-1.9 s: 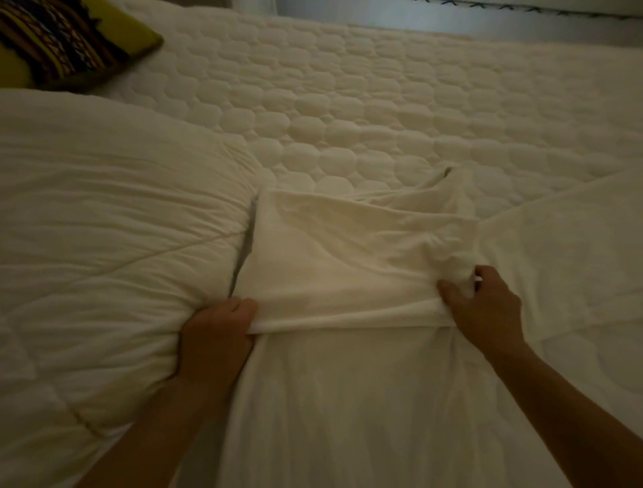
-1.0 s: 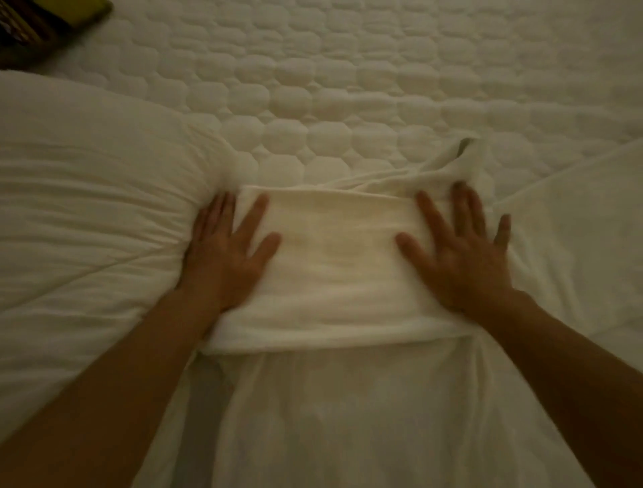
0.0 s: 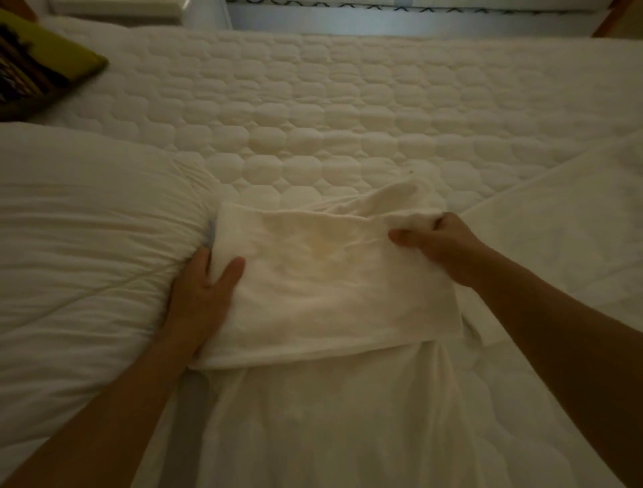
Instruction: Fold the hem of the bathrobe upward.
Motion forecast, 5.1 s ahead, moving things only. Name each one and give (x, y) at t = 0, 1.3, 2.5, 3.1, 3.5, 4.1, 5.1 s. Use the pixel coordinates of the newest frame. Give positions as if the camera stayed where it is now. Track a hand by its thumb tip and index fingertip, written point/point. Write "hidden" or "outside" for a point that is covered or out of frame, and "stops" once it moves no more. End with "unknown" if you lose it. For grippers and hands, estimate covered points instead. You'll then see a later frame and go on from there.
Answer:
white bathrobe: (332, 342) (342, 360) (336, 405) (345, 485) (343, 479) (365, 312) (340, 295)
left hand: (241, 256)/(227, 263) (236, 306)/(221, 312) (201, 360)/(192, 340) outside unknown
right hand: (388, 232)/(402, 222) (365, 287)/(372, 255) (370, 394)/(390, 337) outside outside (640, 192)/(583, 227) (416, 271)/(421, 274)

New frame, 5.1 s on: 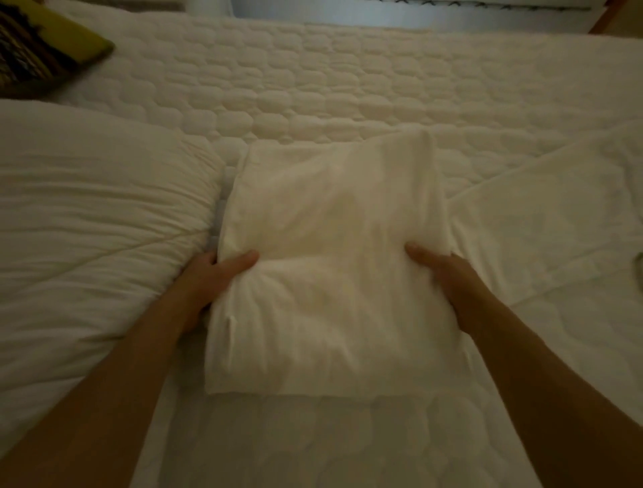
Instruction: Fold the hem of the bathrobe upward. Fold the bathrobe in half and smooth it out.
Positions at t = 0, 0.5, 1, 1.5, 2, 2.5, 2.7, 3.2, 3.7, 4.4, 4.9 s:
white bathrobe: (337, 272) (341, 339) hidden outside outside outside hidden hidden hidden hidden hidden
white bathrobe: (563, 216) (563, 216) (563, 216) (563, 216) (563, 216) (563, 216) (563, 216) (563, 216) (563, 216) outside outside
left hand: (260, 256)/(251, 257) (136, 253)/(158, 278) unknown
right hand: (407, 247)/(412, 252) (492, 223)/(464, 258) unknown

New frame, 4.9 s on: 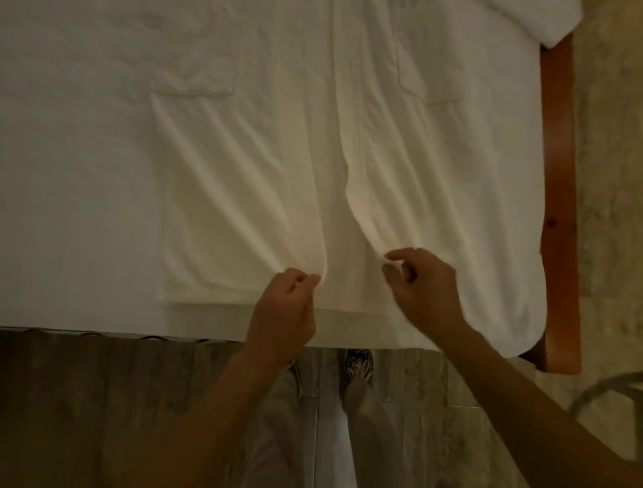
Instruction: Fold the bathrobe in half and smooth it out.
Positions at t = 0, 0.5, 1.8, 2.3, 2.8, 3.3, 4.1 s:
white bathrobe: (332, 116) (326, 86) (309, 118) (310, 101) (320, 105) outside outside
left hand: (305, 291)/(314, 275) (237, 296)/(212, 267) (278, 318)/(273, 291) (271, 330)/(284, 304) (343, 332)/(305, 304) (298, 73)/(321, 43) outside
right hand: (390, 265)/(390, 254) (394, 279)/(416, 263) (348, 343)/(363, 296) (354, 333)/(348, 307) unknown

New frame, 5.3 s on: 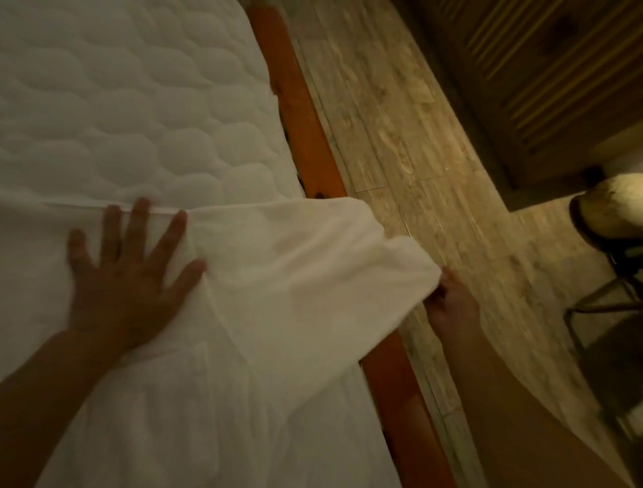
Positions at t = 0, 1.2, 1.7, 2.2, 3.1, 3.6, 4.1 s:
white bathrobe: (151, 382) outside outside outside outside outside outside
right hand: (419, 282)/(422, 272) outside unknown

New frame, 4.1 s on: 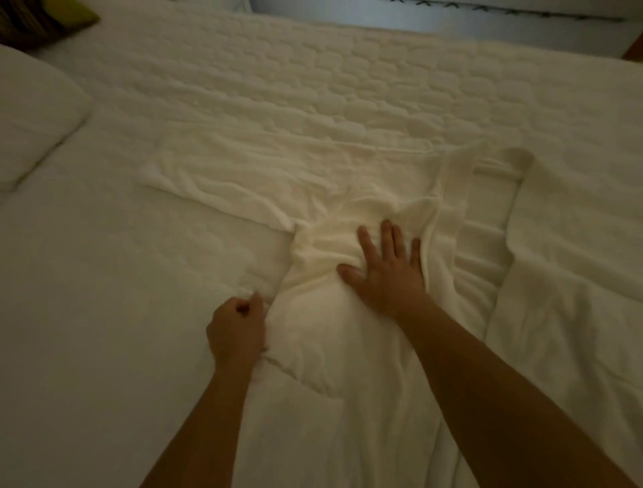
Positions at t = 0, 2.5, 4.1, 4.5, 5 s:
white bathrobe: (432, 352) (473, 445) (552, 274) (419, 302) (404, 306)
left hand: (261, 290)/(258, 311) outside/(326, 484) (354, 86)/(362, 145) (333, 183)/(302, 197) (316, 197)/(297, 192)
right hand: (342, 265)/(363, 226) (453, 388)/(453, 332) (393, 183)/(379, 164) (339, 261)/(355, 223) (343, 263)/(362, 223)

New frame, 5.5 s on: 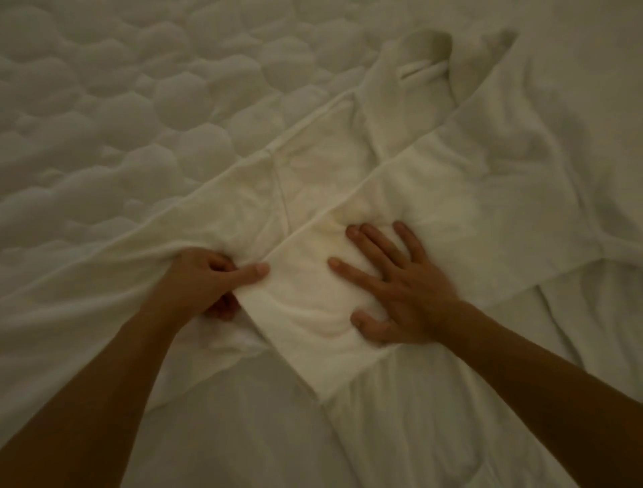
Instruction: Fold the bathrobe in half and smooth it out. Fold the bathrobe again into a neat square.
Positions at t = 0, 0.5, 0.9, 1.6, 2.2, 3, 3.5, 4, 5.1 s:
white bathrobe: (472, 302) (455, 353) (458, 408) (197, 416) (297, 363) (273, 296) (326, 291) (348, 246) (341, 285)
left hand: (271, 266)/(245, 289) (260, 284)/(246, 296) (216, 274)/(214, 286) outside outside outside (75, 336)/(22, 316) (259, 224)/(237, 192) (259, 222)/(237, 184)
right hand: (356, 308)/(338, 251) (345, 327)/(391, 301) (315, 368)/(314, 380) outside (177, 253)/(217, 247) (164, 170)/(221, 186) (332, 111)/(335, 88) (385, 12)/(425, 37) (281, 156)/(277, 92)

